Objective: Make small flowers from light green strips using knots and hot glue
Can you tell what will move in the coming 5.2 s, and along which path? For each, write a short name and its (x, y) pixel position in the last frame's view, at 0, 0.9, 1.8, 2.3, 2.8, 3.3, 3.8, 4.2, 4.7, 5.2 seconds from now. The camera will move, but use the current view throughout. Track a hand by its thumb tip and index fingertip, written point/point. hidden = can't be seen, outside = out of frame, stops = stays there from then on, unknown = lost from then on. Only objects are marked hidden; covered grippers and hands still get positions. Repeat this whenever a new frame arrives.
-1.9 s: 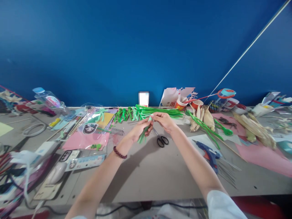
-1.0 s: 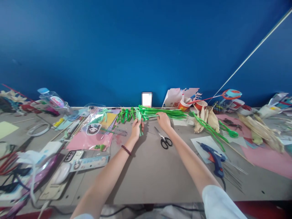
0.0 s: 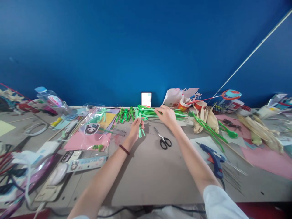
knotted light green strip flower: (140, 122) (139, 121) (143, 120) (143, 120) (144, 119) (144, 119) (144, 119) (143, 119) (145, 114) (145, 114)
long light green strip: (176, 114) (168, 121) (160, 129) (160, 133) (161, 132) (161, 132) (161, 131) (160, 132) stops
left hand: (142, 118)/(144, 119) (138, 113)/(140, 120) (143, 115)/(145, 120) (144, 115)/(143, 115) (144, 115)/(143, 115) (145, 115)/(144, 115) (145, 115)/(144, 114) (144, 115)/(141, 114) (145, 115)/(143, 113) (146, 117)/(144, 113)
right hand: (155, 111)/(154, 111) (153, 116)/(150, 118) (147, 115)/(145, 116) stops

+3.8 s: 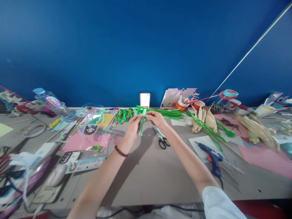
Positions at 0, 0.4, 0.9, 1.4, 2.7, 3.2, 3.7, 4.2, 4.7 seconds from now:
knotted light green strip flower: (142, 119) (142, 119) (143, 114) (144, 114) (143, 114) (142, 117) (145, 113) stops

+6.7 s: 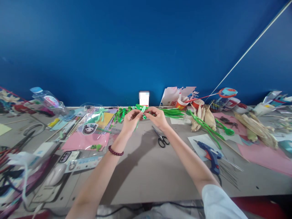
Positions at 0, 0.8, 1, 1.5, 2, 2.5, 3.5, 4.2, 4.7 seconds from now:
knotted light green strip flower: (142, 113) (141, 119) (142, 119) (141, 119) (142, 120) (143, 120) (142, 120) (144, 120) (144, 113)
left hand: (144, 113)/(143, 114) (145, 114)/(144, 115) (144, 114)/(144, 115) (144, 113)/(144, 114) (145, 114)/(145, 116) (144, 114)/(144, 116) (144, 115)/(145, 117) (147, 115)/(146, 119) (147, 116)/(145, 114)

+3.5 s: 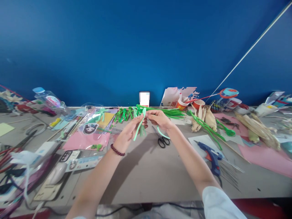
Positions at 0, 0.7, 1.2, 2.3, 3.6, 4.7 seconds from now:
knotted light green strip flower: (142, 120) (144, 120) (144, 114) (144, 115) (142, 116) (141, 119)

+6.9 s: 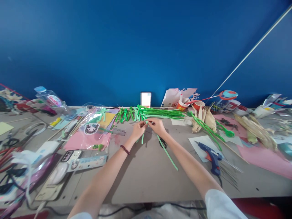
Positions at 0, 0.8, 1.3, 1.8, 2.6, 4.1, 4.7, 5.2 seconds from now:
long light green strip: (163, 147) (162, 151) (162, 150) (139, 151) (138, 151) (141, 151) (142, 151) (144, 151)

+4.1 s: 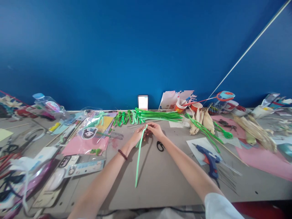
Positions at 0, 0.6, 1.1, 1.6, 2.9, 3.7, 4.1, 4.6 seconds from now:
long light green strip: (139, 155) (139, 154) (141, 154) (140, 155) (140, 155) (140, 156) (144, 158) (154, 156)

